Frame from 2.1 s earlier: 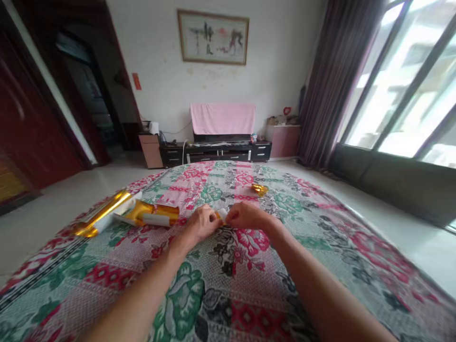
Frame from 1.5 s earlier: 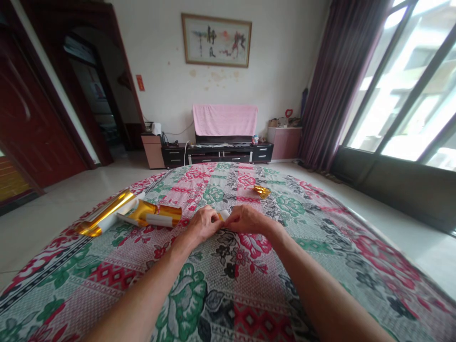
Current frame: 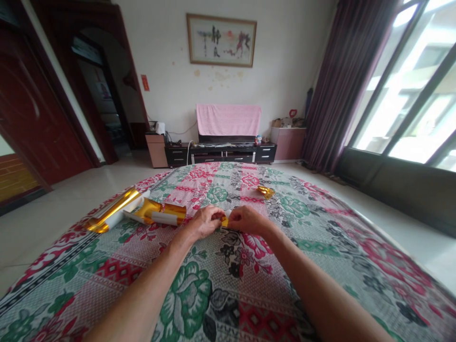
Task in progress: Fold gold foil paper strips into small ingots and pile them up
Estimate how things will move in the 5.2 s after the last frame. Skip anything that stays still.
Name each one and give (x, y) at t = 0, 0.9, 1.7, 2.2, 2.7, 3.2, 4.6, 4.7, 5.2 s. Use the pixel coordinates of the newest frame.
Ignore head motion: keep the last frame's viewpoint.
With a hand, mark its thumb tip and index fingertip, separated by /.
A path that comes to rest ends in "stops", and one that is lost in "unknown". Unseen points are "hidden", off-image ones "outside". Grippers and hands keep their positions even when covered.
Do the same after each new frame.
small gold foil paper piece: (224, 222) (226, 221) (227, 218) (227, 219) (225, 218) (224, 219) (227, 207) (228, 210) (224, 215)
left hand: (218, 222)/(225, 217) (220, 224)/(229, 225) (221, 212)/(225, 215) (221, 212)/(225, 211) (220, 209)/(221, 214) (219, 210)/(221, 211) (220, 210)/(221, 207) (221, 213)/(224, 210) (223, 218)/(229, 216)
right hand: (232, 225)/(231, 227) (235, 220)/(235, 227) (230, 207)/(233, 217) (231, 206)/(231, 215) (231, 211)/(224, 211) (229, 211)/(222, 211) (233, 212)/(227, 202) (235, 212)/(228, 202) (231, 214)/(228, 208)

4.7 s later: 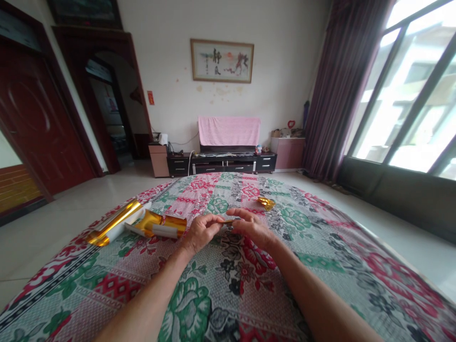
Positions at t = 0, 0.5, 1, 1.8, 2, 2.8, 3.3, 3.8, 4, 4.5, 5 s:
small gold foil paper piece: (228, 222) (225, 228) (226, 230) (231, 234) (229, 236) (227, 237) stops
left hand: (221, 225)/(224, 222) (223, 230)/(229, 228) (221, 232)/(232, 226) (218, 232)/(227, 236) (217, 234)/(227, 238) (222, 234)/(224, 236) (222, 234)/(226, 238) (223, 233)/(229, 235) (223, 234)/(230, 236) (222, 232)/(229, 236) (221, 231)/(227, 237)
right hand: (235, 224)/(229, 214) (231, 227)/(229, 220) (229, 228)/(227, 217) (245, 233)/(231, 225) (241, 236)/(225, 233) (229, 228)/(224, 232) (234, 231)/(226, 233) (236, 232)/(226, 232) (234, 233)/(224, 235) (229, 246)/(226, 237) (227, 246)/(223, 236)

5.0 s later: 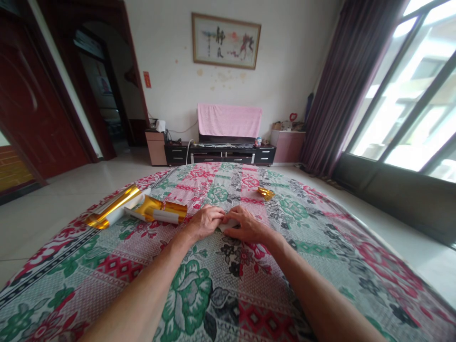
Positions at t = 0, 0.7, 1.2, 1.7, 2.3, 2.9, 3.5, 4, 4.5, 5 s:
right hand: (227, 232)/(223, 223) (227, 226)/(224, 225) stops

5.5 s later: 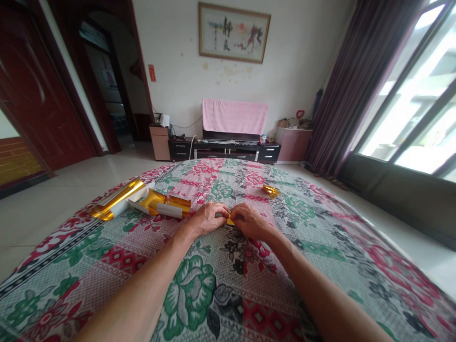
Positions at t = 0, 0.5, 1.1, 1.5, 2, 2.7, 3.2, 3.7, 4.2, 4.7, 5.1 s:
left hand: (225, 219)/(231, 221) (225, 219)/(230, 220) (220, 212)/(224, 214) (224, 216)/(228, 220) (224, 216)/(227, 222) (229, 220)/(227, 220) (224, 214)/(227, 219) (225, 218)/(227, 220) (225, 220)/(227, 220) (227, 215)/(225, 220) (224, 213)/(223, 219)
right hand: (236, 220)/(230, 221) (239, 220)/(232, 220) (241, 221)/(231, 221) (244, 224)/(230, 222) (239, 223)/(229, 220) (240, 222)/(230, 220) (235, 219)/(231, 222) (238, 220)/(228, 220) (235, 216)/(230, 219) stops

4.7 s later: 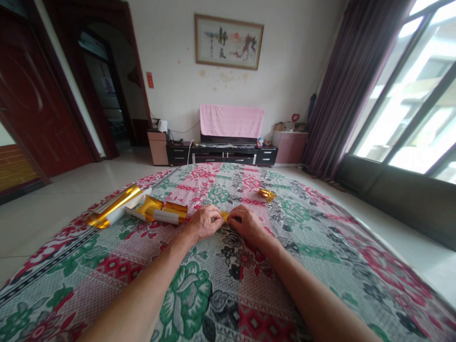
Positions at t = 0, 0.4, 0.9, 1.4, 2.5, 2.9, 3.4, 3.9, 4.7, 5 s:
left hand: (223, 220)/(221, 225) (220, 218)/(219, 224) (219, 218)/(218, 223) (220, 218)/(218, 223) (218, 217)/(220, 220) (221, 219)/(219, 220) (214, 220)/(219, 220) (217, 216)/(224, 218) (220, 222)/(226, 228) (220, 221)/(226, 227)

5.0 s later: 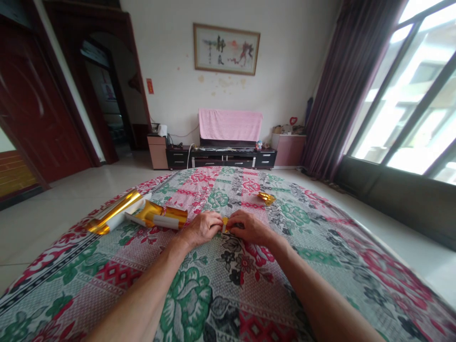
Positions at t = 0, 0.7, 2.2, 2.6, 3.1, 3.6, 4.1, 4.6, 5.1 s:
left hand: (220, 226)/(226, 232) (221, 223)/(225, 227) (221, 220)/(225, 213) (220, 220)/(223, 214) (218, 220)/(222, 216) (214, 217)/(219, 215) (218, 223)/(223, 216) (217, 221)/(224, 220) (217, 222)/(224, 222)
right hand: (233, 229)/(227, 230) (232, 224)/(229, 228) (234, 221)/(229, 223) (234, 220)/(228, 221) (234, 220)/(229, 221) (233, 220)/(228, 221) (234, 221)/(229, 221) (235, 221)/(229, 222) (235, 221)/(232, 222)

